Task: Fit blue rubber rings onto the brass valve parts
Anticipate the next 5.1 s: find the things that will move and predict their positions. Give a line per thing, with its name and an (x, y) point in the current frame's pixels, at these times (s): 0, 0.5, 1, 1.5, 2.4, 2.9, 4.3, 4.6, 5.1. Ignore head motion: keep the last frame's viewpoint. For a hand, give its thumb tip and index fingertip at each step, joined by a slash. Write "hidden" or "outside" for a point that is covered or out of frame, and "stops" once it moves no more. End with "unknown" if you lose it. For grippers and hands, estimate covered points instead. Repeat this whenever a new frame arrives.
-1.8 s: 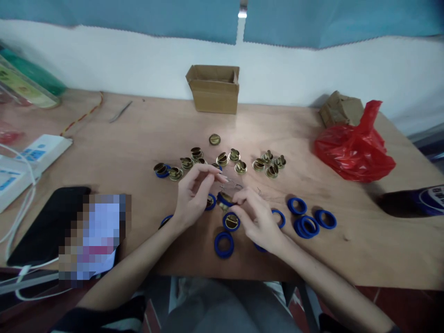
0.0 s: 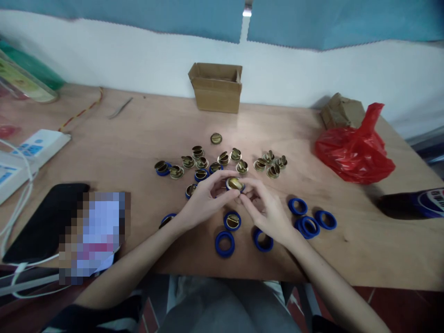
brass valve with blue ring: (234, 185) (225, 174) (228, 177) (227, 178) (228, 178) (228, 178) (235, 188) (232, 191) (238, 197)
left hand: (238, 191)/(239, 176) (231, 182)/(221, 168) (233, 184)/(225, 172) (233, 183)/(225, 172) (232, 183)/(225, 174) (233, 184)/(225, 174) (240, 202)/(231, 176) (238, 202)/(233, 180) (240, 208)/(242, 192)
right hand: (244, 194)/(239, 185) (240, 195)/(239, 184) (241, 195)/(238, 187) (241, 194)/(244, 193) (244, 196)/(254, 195) (244, 196)/(246, 201) (252, 182)/(252, 189) (255, 184)/(254, 191) (251, 186)/(249, 196)

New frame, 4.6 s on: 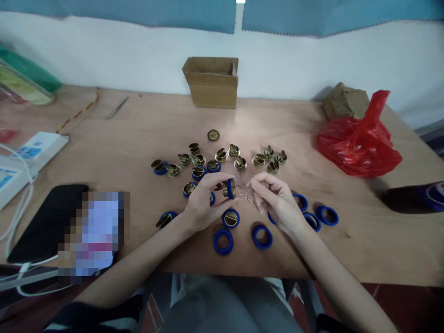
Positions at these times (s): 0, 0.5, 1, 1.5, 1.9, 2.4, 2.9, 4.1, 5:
brass valve with blue ring: (229, 189) (235, 194) (233, 194) (232, 196) (232, 196) (231, 194) (235, 193) (243, 196) (227, 188)
thin wire clip: (248, 185) (242, 189) (240, 190) hidden hidden hidden hidden hidden hidden
left hand: (236, 199)/(229, 177) (238, 206)/(237, 189) (235, 203)/(237, 191) (232, 201)/(235, 191) (231, 200)/(237, 191) (232, 199)/(237, 189) (228, 195)/(243, 182) (236, 204)/(245, 186) (237, 194)/(230, 177)
right hand: (252, 180)/(251, 188) (247, 183)/(247, 193) (240, 198)/(243, 196) (234, 203)/(241, 203) (234, 204)/(241, 204) (234, 203)/(237, 204) (235, 199)/(238, 204) (237, 197)/(240, 192) (260, 174)/(262, 183)

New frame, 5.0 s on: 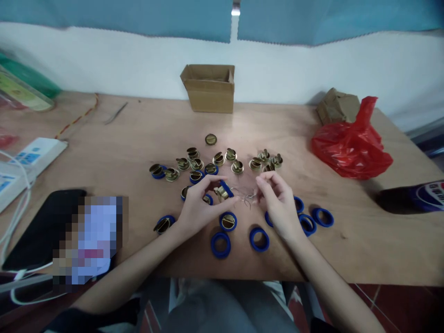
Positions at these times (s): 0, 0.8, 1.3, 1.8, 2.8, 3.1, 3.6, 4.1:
brass valve with blue ring: (223, 191) (167, 182) (163, 203) stops
brass valve part: (172, 174) (172, 174) (172, 174) (172, 174) (179, 165) (241, 201) (235, 195) (237, 193)
blue rubber ring: (272, 218) (272, 218) (272, 218) (272, 218) (275, 219) (262, 205) (248, 197) (236, 191)
left hand: (234, 197)/(227, 180) (181, 182)/(173, 176) (175, 200)/(168, 189) (176, 173)/(164, 174) (190, 167)/(183, 160) (243, 207)/(244, 198) (241, 205)/(241, 188) (235, 203)/(237, 180)
right hand: (256, 177)/(258, 186) (252, 182)/(255, 191) (246, 190)/(248, 198) (260, 184)/(260, 188) (280, 219)/(276, 218) (267, 209)/(256, 198) (252, 206)/(242, 192) (240, 200)/(233, 184)

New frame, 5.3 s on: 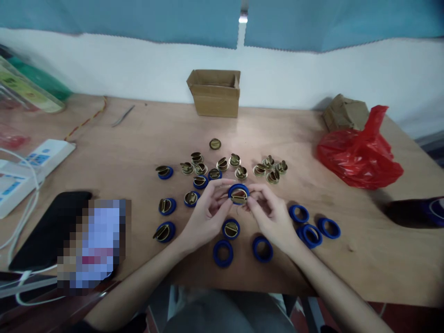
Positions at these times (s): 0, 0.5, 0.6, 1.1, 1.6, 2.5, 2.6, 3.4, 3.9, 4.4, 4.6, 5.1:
brass valve part: (239, 196) (239, 197) (239, 198) (237, 202) (229, 190) (228, 190) (228, 190) (231, 198) (233, 202) (234, 201) (234, 202) (229, 202)
blue rubber ring: (239, 192) (239, 194) (239, 194) (239, 196) (229, 193) (228, 192) (229, 192) (229, 198) (230, 202) stops
left hand: (236, 199)/(236, 185) (235, 199)/(238, 181) (234, 196)/(241, 187) (233, 192)/(239, 190) (236, 201)/(228, 185) (236, 204)/(226, 181) (236, 206)/(226, 179) (237, 209)/(233, 185) (238, 212)/(234, 193) (235, 207)/(236, 191) (234, 208)/(239, 194) (234, 207)/(234, 191)
right hand: (247, 198)/(244, 193) (247, 201)/(245, 197) (248, 198)/(245, 199) (249, 200)/(245, 201) (245, 201)/(247, 201) (240, 208)/(246, 213) (241, 204)/(251, 211) (248, 201)/(248, 204) (244, 200)/(244, 206) (240, 201)/(242, 204) (237, 203)/(241, 204) (235, 207)/(240, 204)

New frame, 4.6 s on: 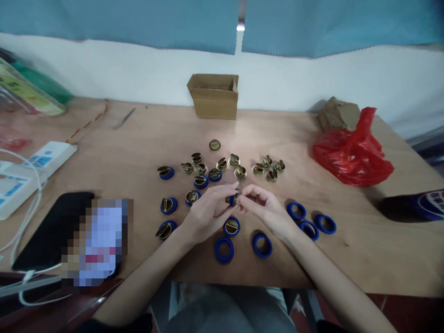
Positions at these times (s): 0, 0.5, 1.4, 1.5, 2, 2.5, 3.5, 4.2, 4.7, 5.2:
brass valve part: (234, 200) (230, 199) (231, 206) (231, 207) (236, 208) (241, 210) (227, 203) (171, 178) (176, 187) hidden
blue rubber ring: (232, 201) (230, 199) hidden hidden hidden hidden (226, 205) (172, 174) hidden hidden
left hand: (234, 206)/(238, 191) (234, 205)/(234, 189) (231, 211)/(240, 196) (231, 212)/(240, 200) (234, 214)/(241, 210) (241, 219)/(243, 202) (241, 209)/(232, 189) (190, 173)/(174, 177) (187, 184)/(175, 182) (190, 171)/(192, 160)
right hand: (237, 200)/(241, 201) (235, 203)/(239, 201) (233, 215)/(224, 215) (232, 216)/(221, 216) (238, 214)/(226, 216) (236, 207)/(247, 210) (250, 187)/(252, 182) (243, 194)/(247, 189) (242, 197)/(244, 195) (250, 190)/(253, 190)

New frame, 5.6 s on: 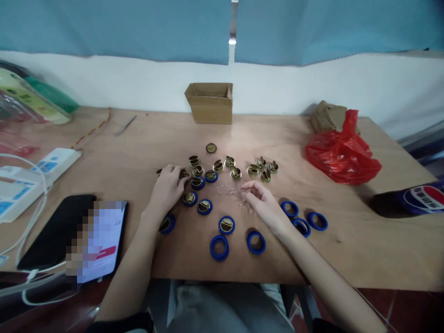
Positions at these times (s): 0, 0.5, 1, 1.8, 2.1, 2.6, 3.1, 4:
brass valve part: (184, 173) (196, 170) (215, 185) (217, 188) stops
left hand: (185, 175)/(186, 170) (202, 175)/(195, 165) (216, 191)/(222, 180) (218, 194)/(222, 184) (221, 195)/(227, 188) (219, 194)/(225, 187) stops
right hand: (242, 193)/(242, 190) (230, 196)/(234, 194) (228, 197)/(233, 193) (231, 198)/(240, 195) (231, 198)/(240, 197) (234, 197)/(239, 198) (230, 203)/(238, 197) (229, 201)/(235, 197)

